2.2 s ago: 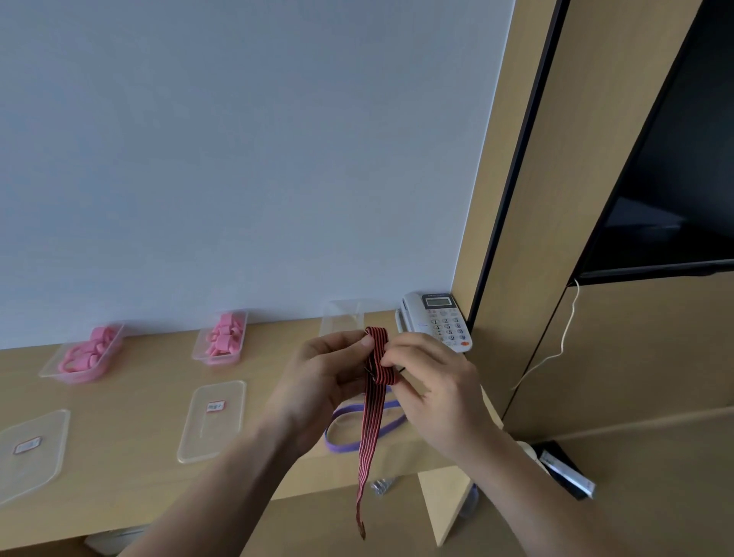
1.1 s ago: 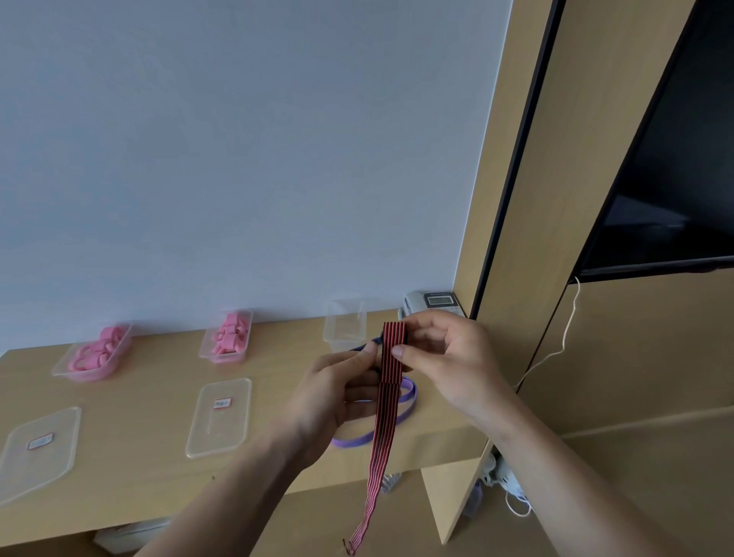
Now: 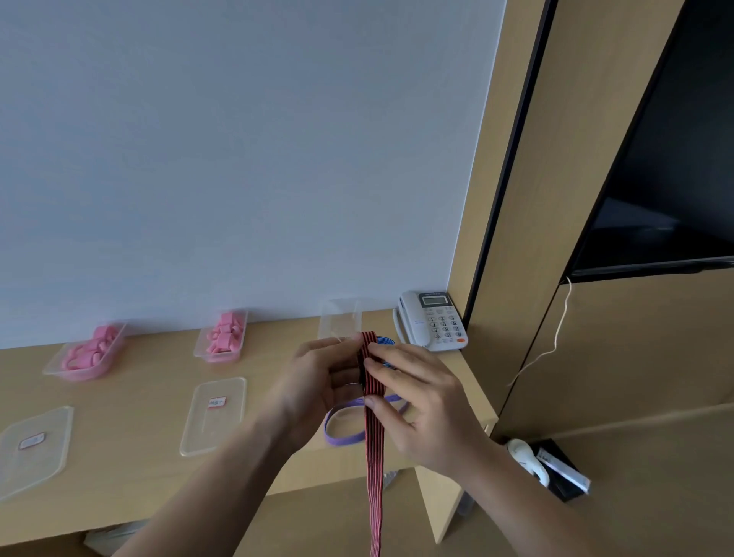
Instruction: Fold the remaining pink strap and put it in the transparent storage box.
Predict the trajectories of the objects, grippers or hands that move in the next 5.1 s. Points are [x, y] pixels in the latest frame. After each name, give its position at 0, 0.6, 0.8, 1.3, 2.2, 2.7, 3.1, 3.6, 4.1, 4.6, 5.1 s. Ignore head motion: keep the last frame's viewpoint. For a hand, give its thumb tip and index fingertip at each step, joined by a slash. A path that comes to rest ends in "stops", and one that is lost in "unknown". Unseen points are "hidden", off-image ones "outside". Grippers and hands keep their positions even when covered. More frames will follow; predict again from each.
red and black striped strap with hooks: [374, 388] [376, 387] [378, 387] [388, 380] [365, 379] [373, 388] [381, 381] [373, 387] [371, 397] [379, 382] [381, 380]
left hand: [366, 337]/[380, 345] [374, 349]/[375, 348] [373, 335]/[393, 354] [373, 334]/[401, 369] [363, 349]/[378, 341] [375, 358]/[377, 349] [374, 350]/[397, 374] [365, 343]/[390, 360] [368, 365]/[385, 353] [372, 350]/[394, 366] [370, 353]/[398, 379]
right hand: [371, 388]/[370, 356] [379, 368]/[378, 340] [382, 359]/[382, 333] [395, 346]/[391, 316] [378, 370]/[373, 368] [377, 375]/[376, 338] [392, 353]/[385, 313] [387, 368]/[385, 350] [375, 379]/[376, 340] [380, 371]/[380, 331] [388, 356]/[393, 316]

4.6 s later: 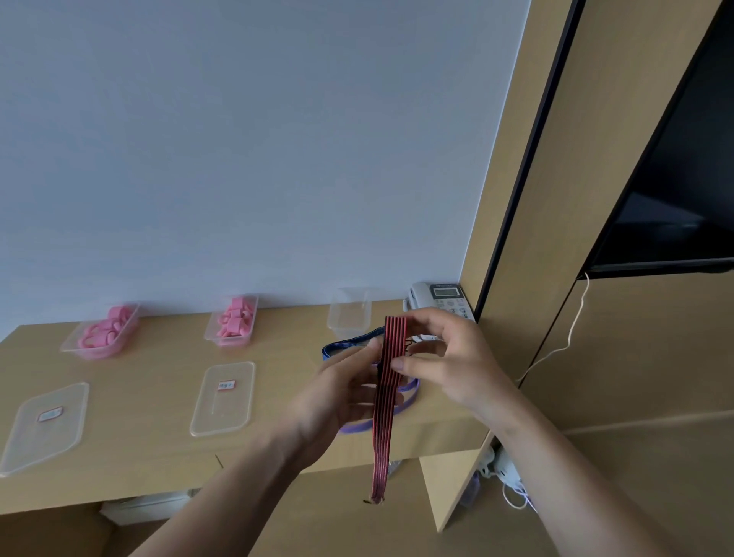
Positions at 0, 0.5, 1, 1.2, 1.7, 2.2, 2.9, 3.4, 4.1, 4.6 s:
red and black striped strap with hooks: [389, 373] [391, 370] [380, 380] [376, 377] [383, 387] [392, 370] [386, 373] [378, 377] [390, 372] [394, 367]
left hand: [383, 340]/[404, 357] [381, 343]/[408, 371] [370, 332]/[394, 350] [375, 352]/[389, 348] [385, 374]/[384, 347] [381, 342]/[403, 368] [374, 333]/[404, 367] [380, 365]/[395, 360] [391, 366]/[403, 370] [385, 348]/[406, 377]
right hand: [391, 362]/[391, 322] [398, 346]/[405, 306] [396, 372]/[390, 351] [392, 392]/[385, 379] [383, 387]/[378, 347] [398, 354]/[405, 315] [398, 350]/[395, 329] [390, 379]/[388, 364] [392, 372]/[387, 330] [402, 357]/[397, 319]

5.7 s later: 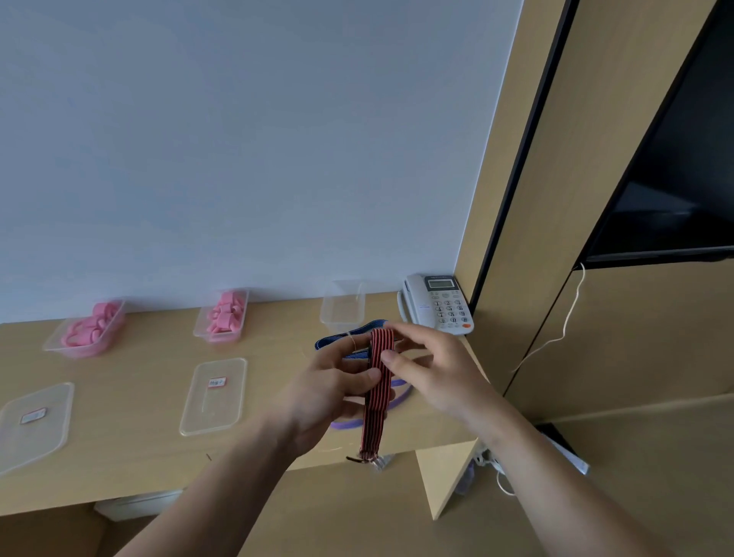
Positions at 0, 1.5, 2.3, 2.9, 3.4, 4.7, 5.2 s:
red and black striped strap with hooks: [380, 373] [364, 373] [310, 377] [268, 387] [311, 332] [337, 304] [337, 303]
left hand: [377, 376]/[384, 344] [354, 330]/[379, 349] [302, 363]/[305, 356] [261, 375]/[269, 362] [313, 323]/[318, 313] [328, 313]/[328, 307] [329, 304]/[325, 301]
right hand: [380, 354]/[375, 329] [377, 384]/[372, 357] [313, 444]/[323, 430] [286, 381]/[282, 365] [310, 328]/[313, 316] [336, 296]/[336, 305] [340, 294]/[341, 300]

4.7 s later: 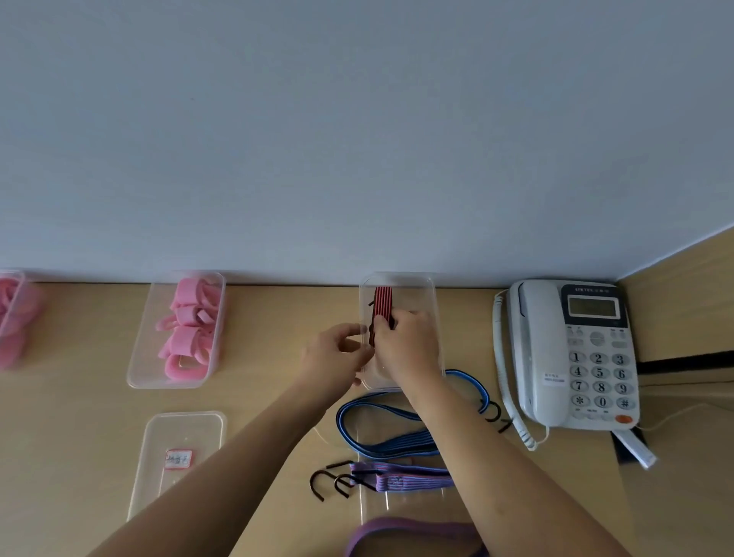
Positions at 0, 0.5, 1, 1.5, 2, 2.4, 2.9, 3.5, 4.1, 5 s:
red and black striped strap with hooks: [382, 312] [382, 322] [383, 328] stops
pink-purple striped strap with hooks: [407, 500] [407, 500] [407, 500] [403, 525] outside outside outside outside outside outside
left hand: [365, 348]/[365, 326] [367, 338]/[360, 318] [328, 477]/[331, 450] [304, 546]/[309, 532] outside outside outside unknown
right hand: [381, 310]/[381, 315] [389, 317]/[390, 317] [400, 549]/[415, 479] [422, 534]/[430, 516] outside outside unknown

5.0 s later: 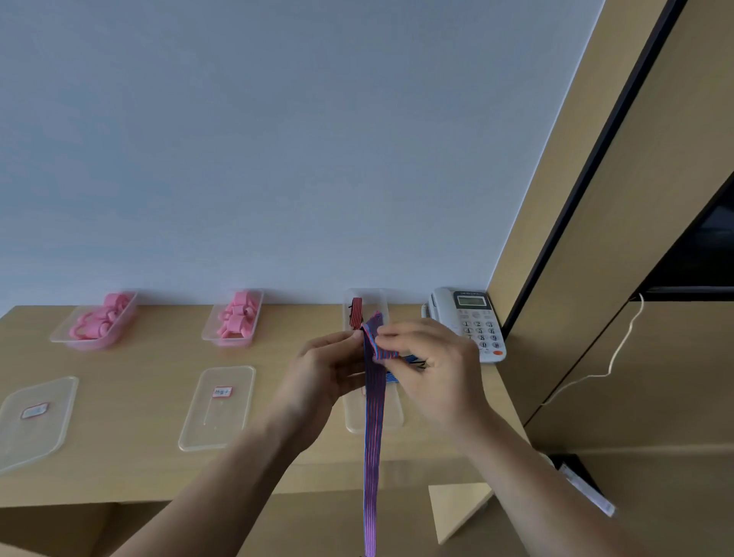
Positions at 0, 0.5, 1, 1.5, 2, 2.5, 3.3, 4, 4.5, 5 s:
pink-purple striped strap with hooks: [375, 385] [365, 393] [376, 390] [379, 388] [386, 378] [381, 376] [374, 383] [385, 383] [390, 374] [377, 374]
left hand: [364, 334]/[385, 341] [363, 352]/[377, 342] [375, 358]/[377, 331] [382, 356]/[394, 361] [386, 351]/[396, 355] [380, 322]/[394, 331] [376, 343]/[370, 331] [390, 344]/[391, 358] [379, 347]/[400, 365] [368, 330]/[385, 337]
right hand: [383, 351]/[384, 336] [373, 368]/[375, 361] [384, 364]/[381, 340] [394, 344]/[395, 322] [404, 334]/[411, 311] [400, 353]/[394, 352] [384, 352]/[381, 325] [391, 352]/[387, 323] [406, 330]/[397, 310] [391, 363]/[380, 349]

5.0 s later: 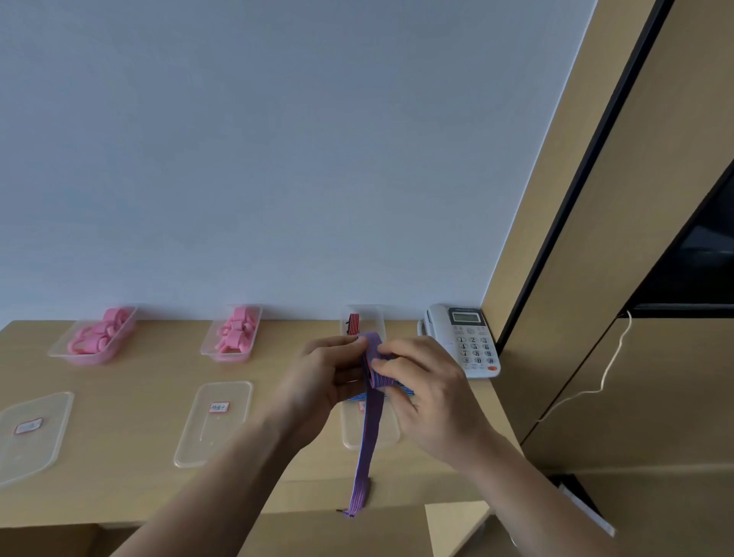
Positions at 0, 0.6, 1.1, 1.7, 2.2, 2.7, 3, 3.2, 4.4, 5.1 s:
pink-purple striped strap with hooks: [375, 385] [373, 389] [381, 373] [386, 373] [381, 382] [371, 381] [377, 382] [381, 384] [391, 371] [378, 378]
left hand: [367, 342]/[382, 349] [369, 355]/[372, 331] [372, 347]/[388, 359] [375, 360]/[388, 365] [371, 339]/[394, 364] [370, 353]/[381, 348] [381, 364]/[375, 341] [381, 365]/[386, 353] [390, 373]/[401, 383] [371, 361]/[390, 360]
right hand: [388, 374]/[378, 361] [371, 365]/[364, 341] [384, 342]/[380, 323] [393, 339]/[391, 321] [393, 356]/[392, 337] [377, 381]/[376, 365] [384, 361]/[374, 340] [384, 361]/[379, 341] [400, 337]/[394, 312] [389, 368]/[383, 347]

